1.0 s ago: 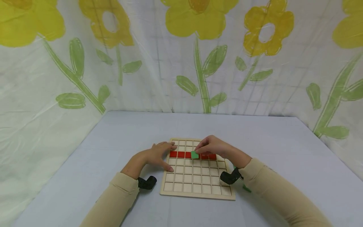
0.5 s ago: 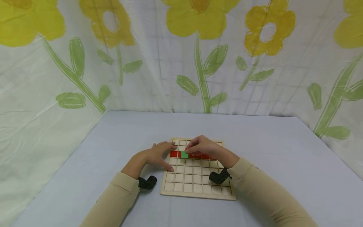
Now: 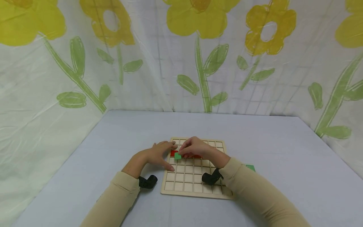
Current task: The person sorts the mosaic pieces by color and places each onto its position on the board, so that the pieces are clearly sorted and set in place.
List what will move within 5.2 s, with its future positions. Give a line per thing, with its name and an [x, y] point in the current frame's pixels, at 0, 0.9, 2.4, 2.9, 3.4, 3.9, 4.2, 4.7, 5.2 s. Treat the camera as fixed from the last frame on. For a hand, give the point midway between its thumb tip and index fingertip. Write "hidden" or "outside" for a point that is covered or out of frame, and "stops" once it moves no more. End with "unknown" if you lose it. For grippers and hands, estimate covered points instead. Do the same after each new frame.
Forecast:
right hand: [176, 153] [172, 157] [173, 158] [183, 160] [200, 163] [217, 163] [226, 164] [236, 166] [246, 166]

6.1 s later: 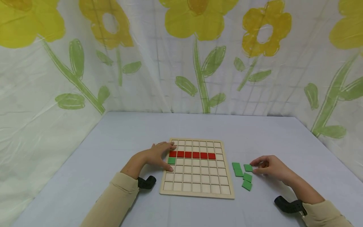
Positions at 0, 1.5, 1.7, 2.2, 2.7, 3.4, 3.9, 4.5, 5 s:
green square mosaic tile: [248, 168] [241, 161] [237, 160] [225, 157] [211, 161] [198, 157] [189, 157] [181, 160] [179, 160]
right hand: [249, 169] [240, 158] [236, 157] [223, 155] [209, 158] [196, 155] [188, 154] [180, 157] [178, 157]

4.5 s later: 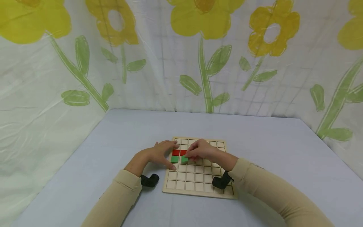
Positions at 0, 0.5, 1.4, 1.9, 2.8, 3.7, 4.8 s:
right hand: [183, 156] [182, 156] [181, 157] [181, 158] [188, 156] [211, 157] [239, 167]

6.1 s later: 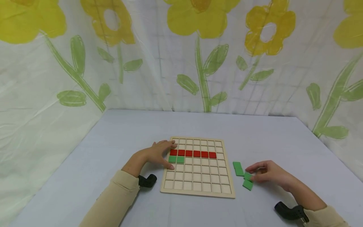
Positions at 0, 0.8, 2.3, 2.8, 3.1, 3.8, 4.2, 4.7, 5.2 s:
green square mosaic tile: [248, 177] [248, 177] [246, 173] [235, 165] [230, 160] [212, 155] [203, 157] [192, 160] [189, 159]
right hand: [246, 175] [246, 177] [244, 171] [234, 163] [227, 157] [211, 154] [202, 156] [192, 158] [188, 158]

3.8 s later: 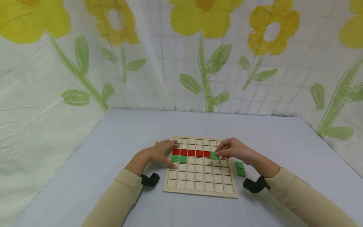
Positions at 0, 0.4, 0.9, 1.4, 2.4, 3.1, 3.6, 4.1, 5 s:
green square mosaic tile: [215, 155] [205, 157] [195, 160] [192, 159] stops
right hand: [214, 154] [205, 156] [194, 158] [191, 157] [189, 158] [191, 158] [200, 166] [212, 172] [235, 179]

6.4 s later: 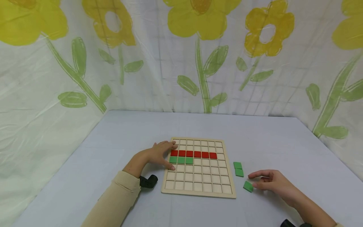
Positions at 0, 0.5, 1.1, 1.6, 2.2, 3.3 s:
green square mosaic tile: [248, 187] [249, 186] [248, 188] [246, 187] [241, 176] [217, 162]
right hand: [248, 181] [248, 186] [248, 188] [248, 185] [242, 175] [217, 160]

